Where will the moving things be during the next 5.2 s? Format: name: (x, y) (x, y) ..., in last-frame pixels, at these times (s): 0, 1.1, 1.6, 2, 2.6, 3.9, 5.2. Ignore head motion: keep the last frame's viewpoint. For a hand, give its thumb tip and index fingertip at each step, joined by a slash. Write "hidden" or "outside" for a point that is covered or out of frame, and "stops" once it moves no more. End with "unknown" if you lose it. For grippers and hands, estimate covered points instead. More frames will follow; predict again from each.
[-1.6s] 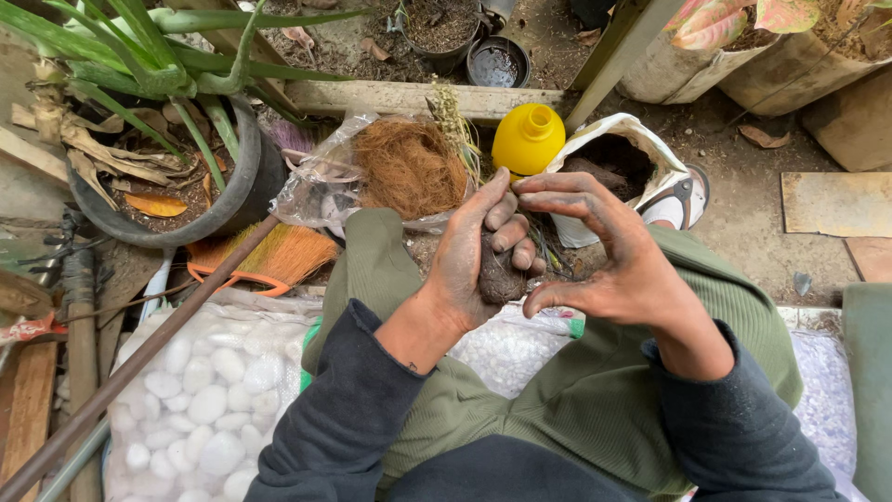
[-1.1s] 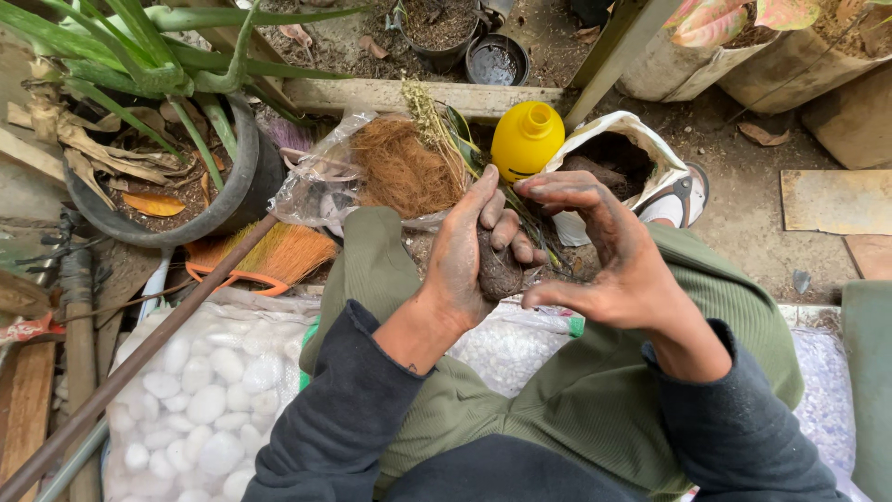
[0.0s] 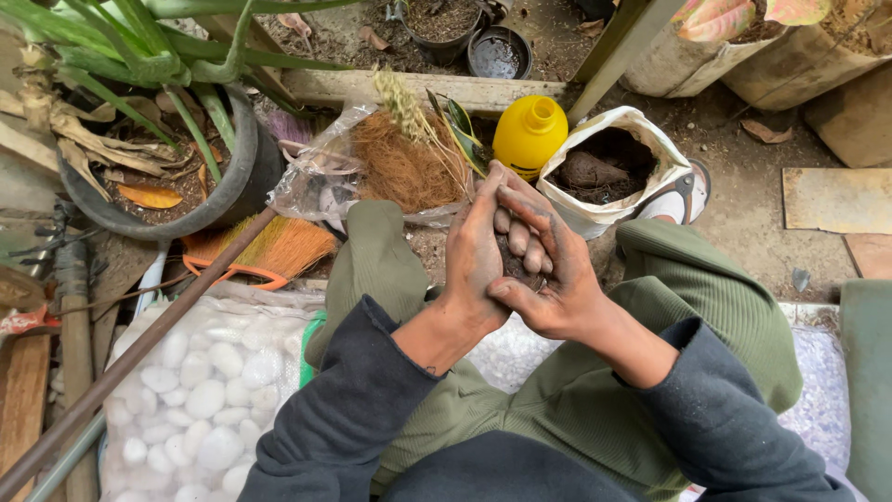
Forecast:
small variegated plant with soil ball: (513, 265) (512, 263) (555, 221) (573, 236) (577, 231) (561, 239) (561, 230)
left hand: (491, 167)/(503, 207) (482, 165)/(497, 218) (522, 220)/(532, 148) (467, 176)/(496, 128) (493, 177)/(518, 142) (533, 186)/(507, 119) (525, 193)/(490, 113)
right hand: (491, 296)/(508, 192) (551, 264)/(561, 156) (532, 224)/(543, 157) (600, 168)/(575, 202) (609, 163)/(586, 193) (601, 178)/(536, 171) (607, 188)/(546, 187)

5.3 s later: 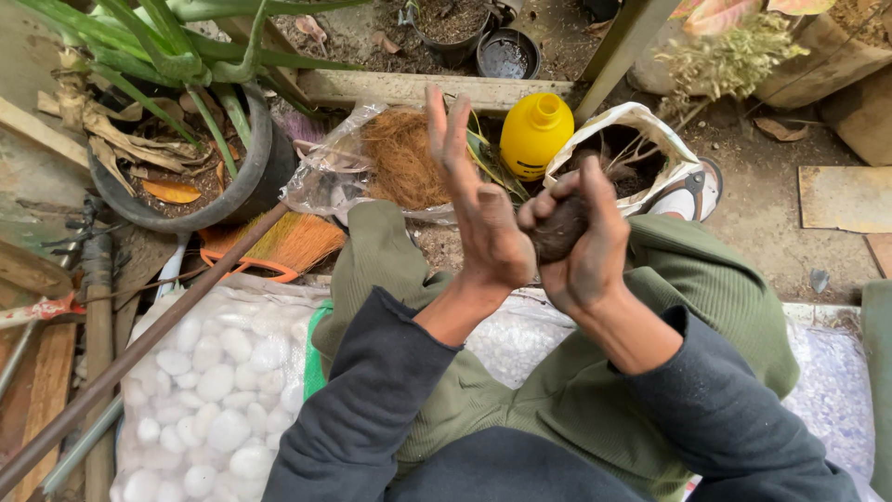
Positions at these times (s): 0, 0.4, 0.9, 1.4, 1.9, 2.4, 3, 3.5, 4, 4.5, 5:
small variegated plant with soil ball: (557, 227) (557, 202) (549, 223) (562, 194) (572, 211) (544, 227) (538, 195) (542, 215) (537, 216) (557, 196) (537, 215)
left hand: (487, 188)/(468, 107) (485, 174)/(484, 115) (514, 230)/(517, 127) (505, 211)/(495, 130) (518, 235)/(513, 144) (481, 195)/(495, 128) (469, 155)/(499, 123) (466, 154)/(510, 129) (460, 149)/(506, 128) (455, 155)/(494, 116) (462, 158)/(489, 130)
right hand: (599, 165)/(563, 192) (594, 169)/(569, 178) (595, 152)/(549, 182) (607, 149)/(580, 165) (635, 117)/(621, 190) (589, 175)/(550, 209) (580, 152)/(553, 164) (581, 130)/(555, 184) (576, 133)/(558, 183) (614, 100)/(584, 156) (573, 129)/(559, 177)

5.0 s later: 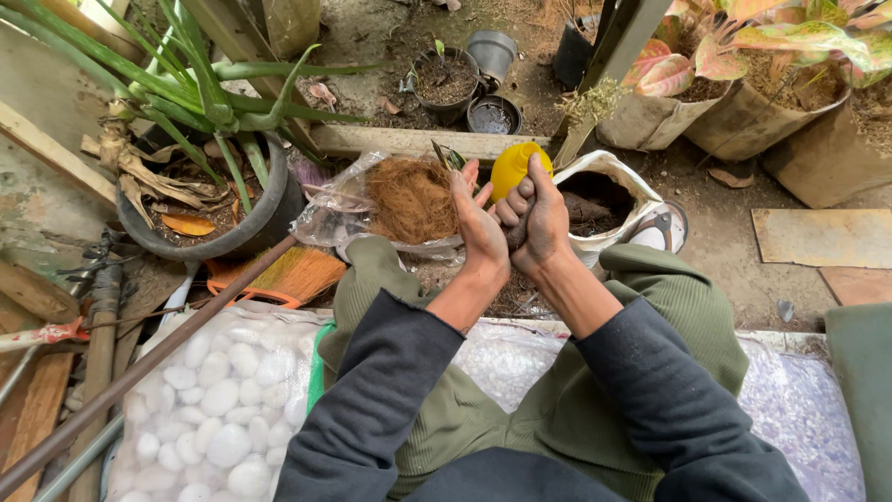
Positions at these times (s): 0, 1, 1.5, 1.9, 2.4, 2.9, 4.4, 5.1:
small variegated plant with soil ball: (516, 226) (521, 210) (532, 202) (534, 213) (522, 209) (540, 219) (517, 218) (529, 225)
left hand: (453, 178)/(475, 161) (460, 175)/(477, 148) (448, 178)/(468, 161) (453, 174)/(478, 160) (468, 168)/(493, 153) (470, 172)/(492, 164) (461, 168)/(513, 145) (456, 154)/(531, 149)
right hand: (540, 153)/(532, 191) (567, 151)/(542, 186) (563, 143)/(528, 163) (559, 139)/(551, 183) (562, 149)/(528, 173) (562, 145)/(562, 192) (528, 172)/(490, 166) (559, 176)/(504, 165)

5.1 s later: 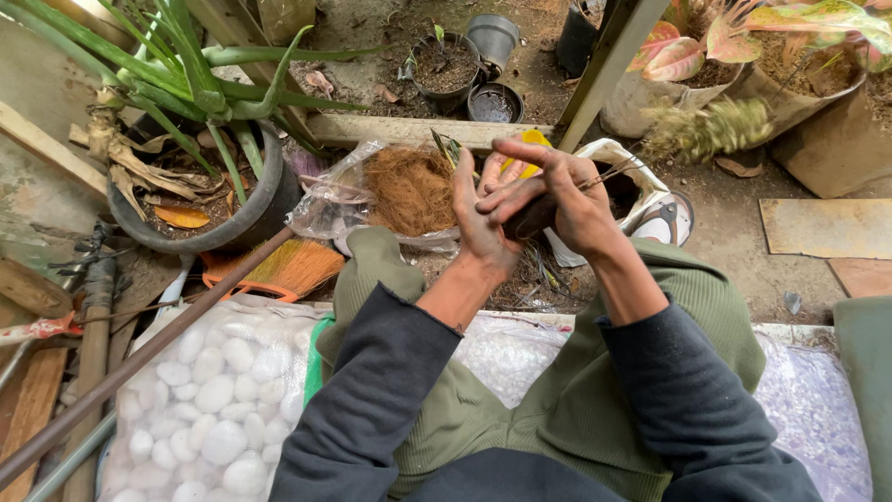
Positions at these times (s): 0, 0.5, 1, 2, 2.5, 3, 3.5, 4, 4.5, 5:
small variegated plant with soil ball: (531, 216) (518, 215) (519, 215) (581, 189) (583, 187) (579, 187) (579, 184) (570, 189) (569, 189) (579, 185)
left hand: (455, 141)/(533, 136) (453, 154)/(511, 142) (457, 158)/(493, 137) (569, 208)/(577, 165) (564, 218)/(579, 177) (552, 209)/(584, 173) (556, 210)/(588, 174) (552, 207)/(566, 174) (563, 218)/(570, 169) (549, 224)/(581, 171)
right hand: (563, 164)/(506, 153) (547, 155)/(517, 124) (524, 175)/(547, 108) (589, 144)/(601, 113) (589, 141)/(595, 113) (586, 146)/(585, 123) (588, 144)/(584, 127) (580, 144)/(579, 123) (580, 140)/(580, 118) (588, 140)/(581, 124)

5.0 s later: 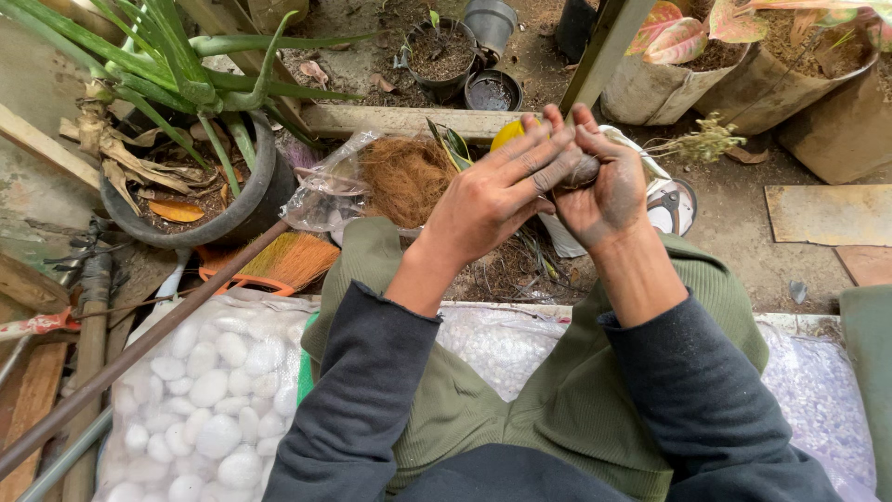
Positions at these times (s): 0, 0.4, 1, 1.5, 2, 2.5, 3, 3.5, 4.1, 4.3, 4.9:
small variegated plant with soil ball: (576, 170) (563, 168) (565, 163) (571, 160) (542, 152) (556, 148) (558, 151) (558, 149) (559, 147) (556, 157) (515, 172)
left hand: (545, 210)/(576, 155) (559, 208)/(548, 131) (566, 180)/(553, 140) (568, 200)/(577, 152) (540, 168)/(509, 108) (548, 190)/(526, 124) (550, 204)/(551, 147) (545, 197)/(551, 145) (554, 190)/(561, 128) (554, 205)/(543, 128) (505, 152)/(520, 114)
right hand: (586, 122)/(578, 106) (620, 109)/(583, 88) (621, 107)/(588, 84) (618, 111)/(577, 91) (560, 141)/(546, 113) (586, 120)/(571, 103) (590, 123)/(567, 114) (591, 121)/(560, 119) (585, 111)/(558, 104) (584, 120)/(554, 113) (525, 172)/(529, 151)

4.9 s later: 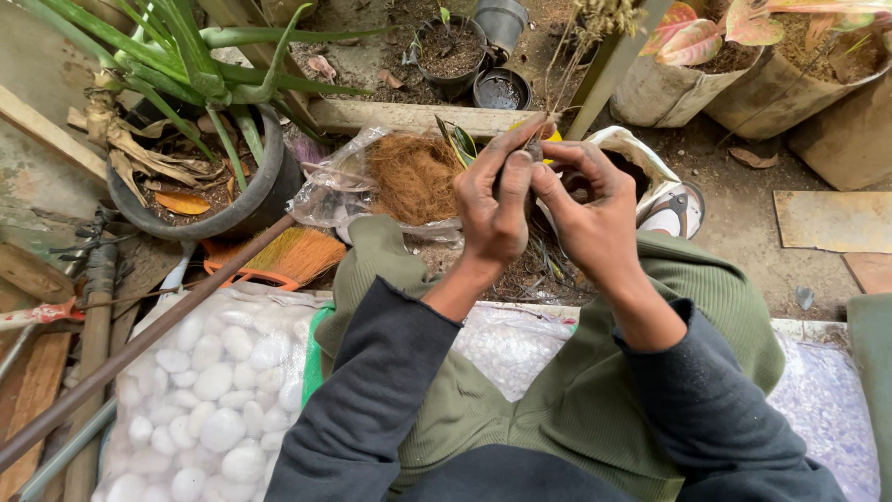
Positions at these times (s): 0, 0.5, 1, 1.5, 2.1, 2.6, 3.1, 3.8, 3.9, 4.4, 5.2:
small variegated plant with soil ball: (527, 174) (519, 178) (511, 187) stops
left hand: (519, 154)/(534, 116) (495, 167)/(516, 133) (475, 171)/(523, 148) (475, 169)/(510, 141) (474, 165)/(523, 146) (484, 171)/(515, 141) (483, 172)/(493, 122) (478, 164)/(529, 154) (483, 170)/(528, 146) (480, 177)/(532, 156) (466, 173)/(507, 139)
right hand: (536, 175)/(540, 154) (526, 179)/(550, 134) (519, 184)/(544, 142) (512, 183)/(525, 152) (519, 191)/(554, 151) (512, 186)/(528, 143) (514, 186)/(515, 149) (522, 186)/(521, 149) (522, 180)/(519, 146) (522, 186)/(519, 150) (527, 188)/(519, 149)

